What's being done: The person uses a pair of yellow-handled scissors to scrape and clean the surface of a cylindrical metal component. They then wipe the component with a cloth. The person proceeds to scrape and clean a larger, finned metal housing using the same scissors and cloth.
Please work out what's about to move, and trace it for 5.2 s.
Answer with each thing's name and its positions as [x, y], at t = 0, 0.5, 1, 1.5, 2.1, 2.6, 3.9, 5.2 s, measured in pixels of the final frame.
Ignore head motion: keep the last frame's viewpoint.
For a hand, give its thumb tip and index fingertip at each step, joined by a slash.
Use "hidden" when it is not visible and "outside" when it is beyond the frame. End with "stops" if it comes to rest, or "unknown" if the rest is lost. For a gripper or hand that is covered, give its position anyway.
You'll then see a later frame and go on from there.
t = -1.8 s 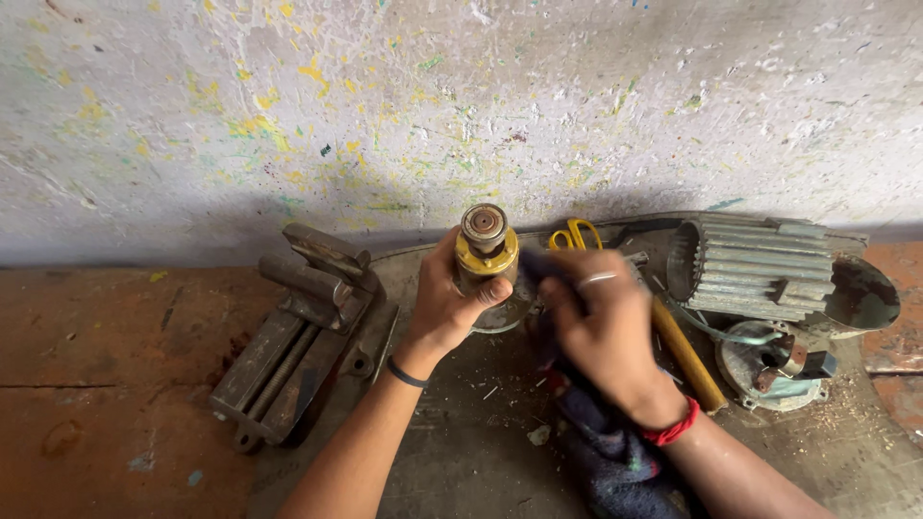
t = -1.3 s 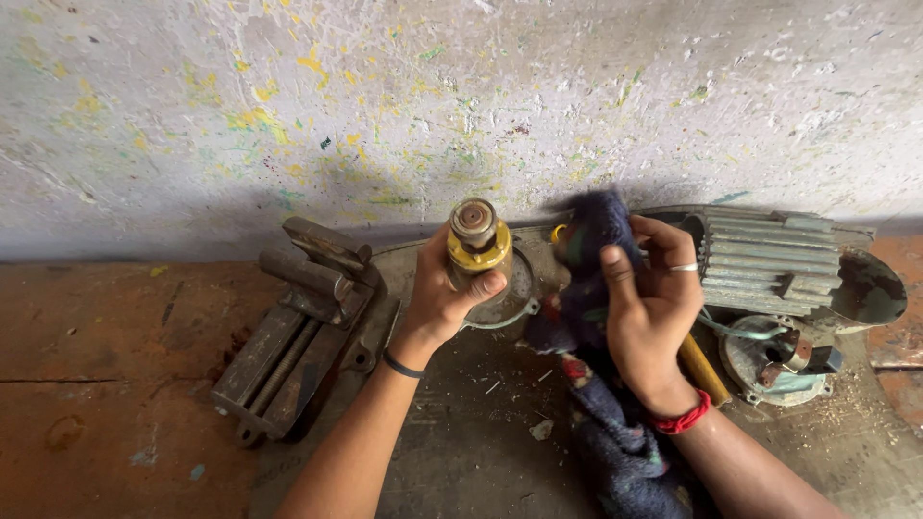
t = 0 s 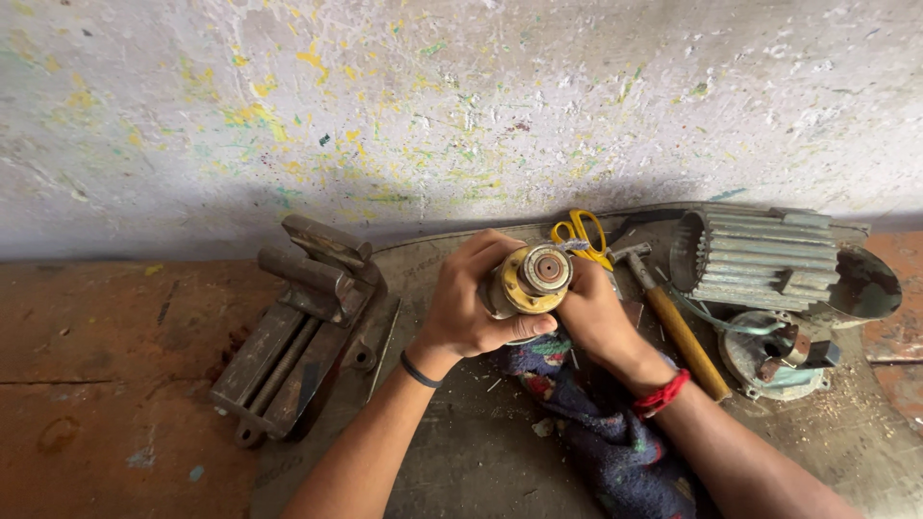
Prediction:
metal motor rotor with shaft and end plate: [522, 288] [439, 249] [451, 251] [475, 259] [495, 272] [454, 292] [451, 306] [420, 272]
dark blue patterned cloth: [598, 421] [628, 376] [619, 385] [605, 432] [619, 423] [634, 426] stops
finned metal motor housing: [757, 259] [757, 259] [757, 259] [757, 259] [757, 259] [757, 259] [784, 222] [562, 304]
left hand: [552, 327]/[534, 264] [367, 215]/[439, 215] [378, 204]/[452, 211] [429, 212]/[471, 227] [461, 219]/[486, 224] [479, 252]/[462, 282] [477, 250]/[468, 220] [558, 293]/[545, 251]
right hand: [536, 283]/[526, 273] [667, 223]/[662, 241] [612, 251]/[605, 261] [525, 340]/[511, 313] [570, 305]/[556, 310] [693, 218]/[718, 198] [833, 184]/[908, 182] [642, 256]/[651, 261]

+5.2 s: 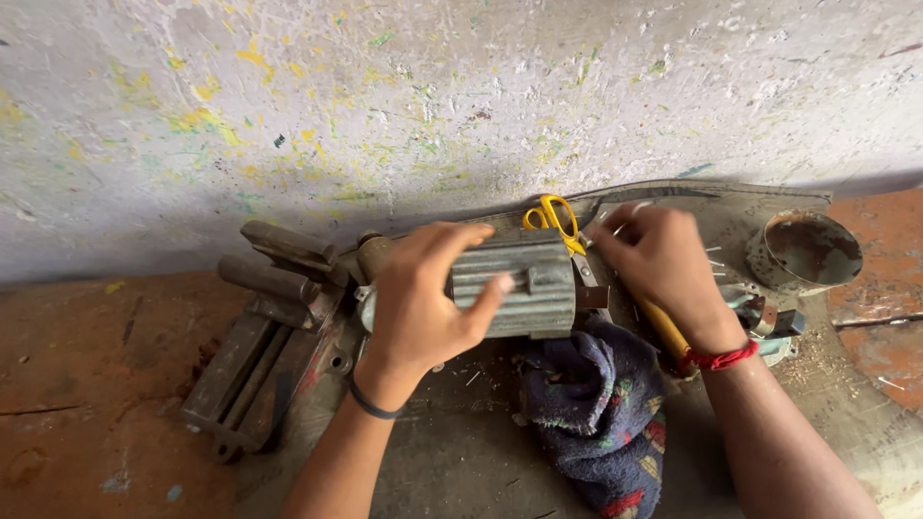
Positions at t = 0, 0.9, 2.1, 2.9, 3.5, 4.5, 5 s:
finned metal motor housing: [508, 287] [499, 270] [491, 253] [491, 231] [497, 230] stops
yellow-handled scissors: [567, 238] [558, 214] [672, 335] [673, 294] [659, 331] [636, 332] [632, 332]
left hand: [504, 277]/[487, 235] [510, 271]/[477, 232] [525, 258]/[515, 184] [519, 219]/[492, 165] [522, 204]/[494, 167] [521, 200]/[493, 165] [522, 198]/[493, 160]
right hand: [594, 233]/[604, 236] [573, 244]/[582, 244] [561, 246]/[578, 246] [558, 260]/[562, 260] [564, 259]/[563, 256] [547, 257]/[557, 267] [542, 257]/[554, 262]

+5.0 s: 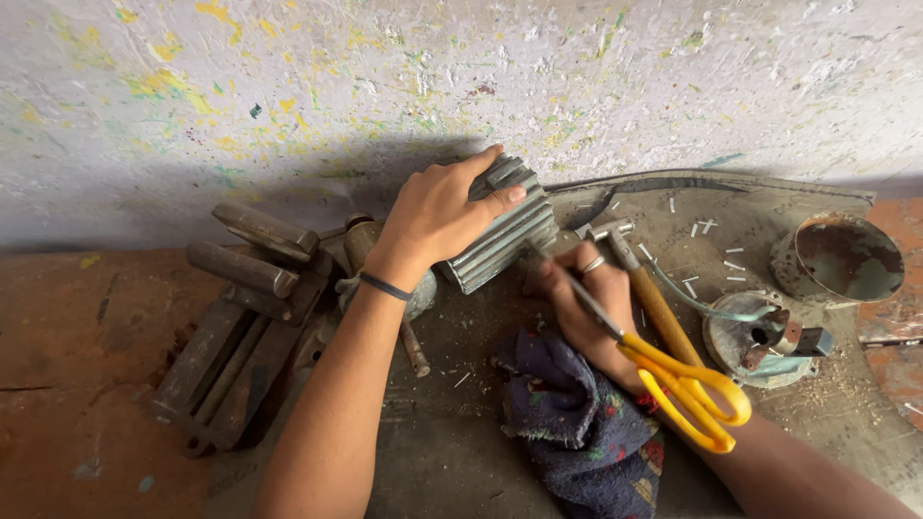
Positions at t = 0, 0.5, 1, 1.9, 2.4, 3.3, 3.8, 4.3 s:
yellow-handled scissors: [640, 352] [663, 327] [657, 329] [672, 315] [668, 323] [679, 317] [672, 320] [642, 358]
left hand: [523, 195]/[494, 148] [524, 192]/[491, 147] [524, 195]/[494, 150] [524, 197]/[493, 150] [525, 198]/[494, 151] [524, 198]/[495, 151] [520, 199]/[498, 149] [530, 218]/[498, 167]
right hand: [544, 262]/[558, 268] [555, 253]/[563, 265] [549, 259]/[557, 270] [577, 240]/[579, 255] [574, 244]/[579, 258] [582, 239]/[584, 256] [565, 252]/[566, 268] [525, 298]/[526, 300]

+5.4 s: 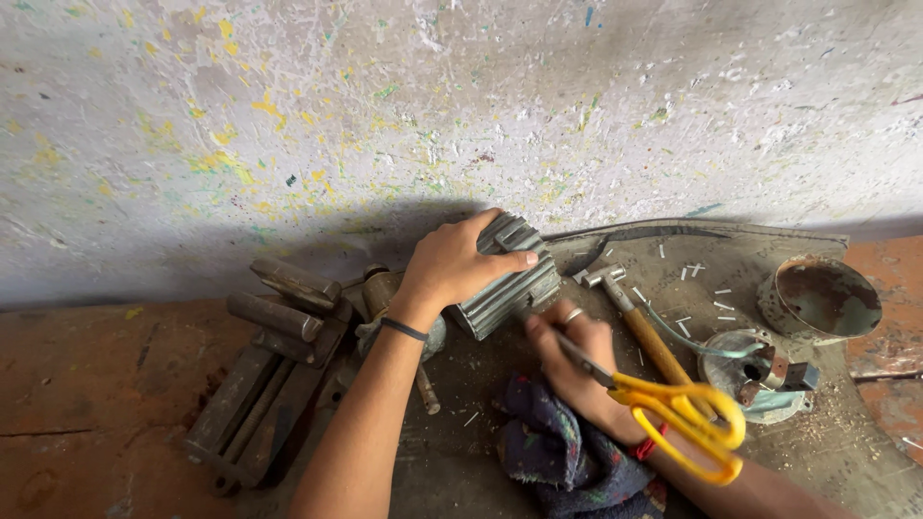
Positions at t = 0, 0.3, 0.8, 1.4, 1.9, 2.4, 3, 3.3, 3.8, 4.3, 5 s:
yellow-handled scissors: [633, 389] [637, 385] [643, 381] [617, 405] [610, 403] [621, 395] [628, 396] [663, 357] [647, 387] [631, 389] [631, 398]
left hand: [535, 262]/[507, 223] [535, 261]/[507, 222] [535, 260]/[508, 230] [534, 262]/[502, 222] [534, 260]/[504, 228] [532, 259]/[505, 232] [533, 260]/[503, 224] [533, 260]/[501, 224] [529, 246]/[506, 230] stops
right hand: [534, 323]/[539, 331] [541, 313]/[542, 328] [547, 308]/[547, 319] [514, 340]/[525, 351] [505, 344]/[520, 353] [528, 324]/[530, 328] [529, 326]/[537, 335] [572, 291]/[573, 305] [546, 309]/[551, 319] [552, 302]/[557, 305] [544, 311]/[554, 313]

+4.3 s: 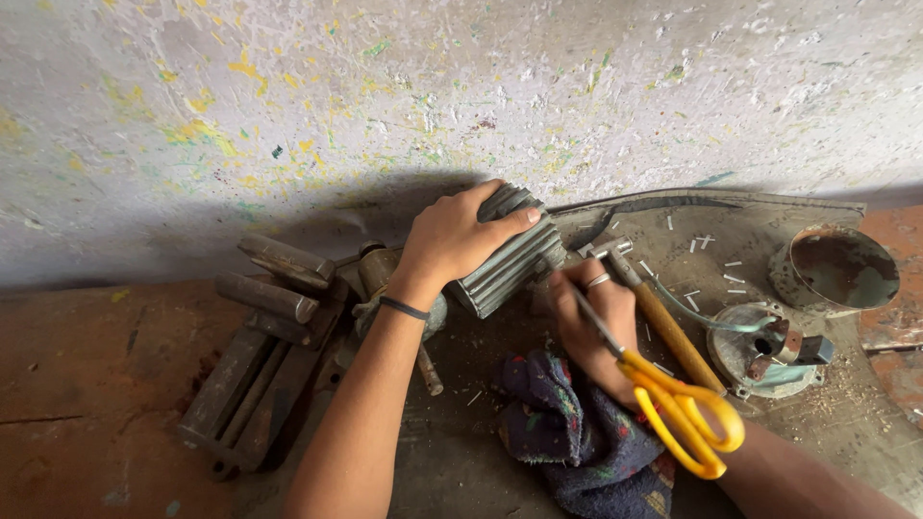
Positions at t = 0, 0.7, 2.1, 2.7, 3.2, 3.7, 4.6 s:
yellow-handled scissors: [640, 369] [640, 379] [658, 354] [643, 358] [644, 368] [643, 377] [677, 354]
left hand: [536, 216]/[508, 207] [535, 216]/[507, 199] [546, 238]/[510, 195] [546, 233]/[514, 200] [549, 233]/[517, 202] [550, 231]/[517, 207] [554, 230]/[511, 187]
right hand: [558, 279]/[563, 282] [549, 289]/[560, 290] [542, 296]/[539, 310] [530, 306]/[529, 318] [526, 308]/[530, 322] [537, 299]/[550, 309] [567, 274]/[573, 288]

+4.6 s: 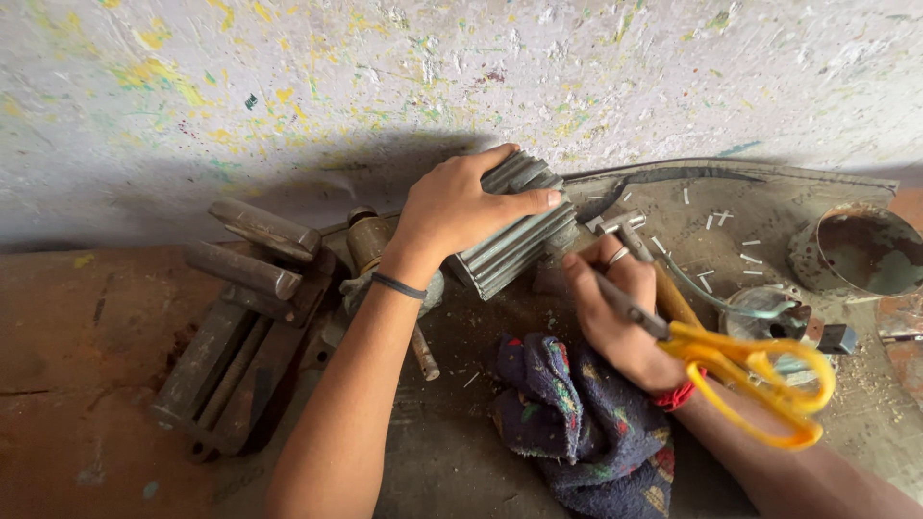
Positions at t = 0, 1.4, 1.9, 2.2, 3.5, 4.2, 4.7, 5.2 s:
yellow-handled scissors: [689, 343] [621, 392] [674, 355] [683, 358] [719, 346] [677, 372] [712, 352] [647, 400]
left hand: [561, 204]/[513, 155] [540, 184]/[501, 147] [540, 188]/[510, 152] [561, 213]/[526, 156] [561, 212]/[528, 156] [558, 208]/[527, 152] stops
right hand: [573, 253]/[577, 268] [525, 307]/[538, 302] [567, 253]/[575, 264] [550, 289]/[555, 300] [605, 255]/[604, 279] [558, 282]/[565, 297] [589, 258]/[590, 282] [526, 310]/[543, 321]

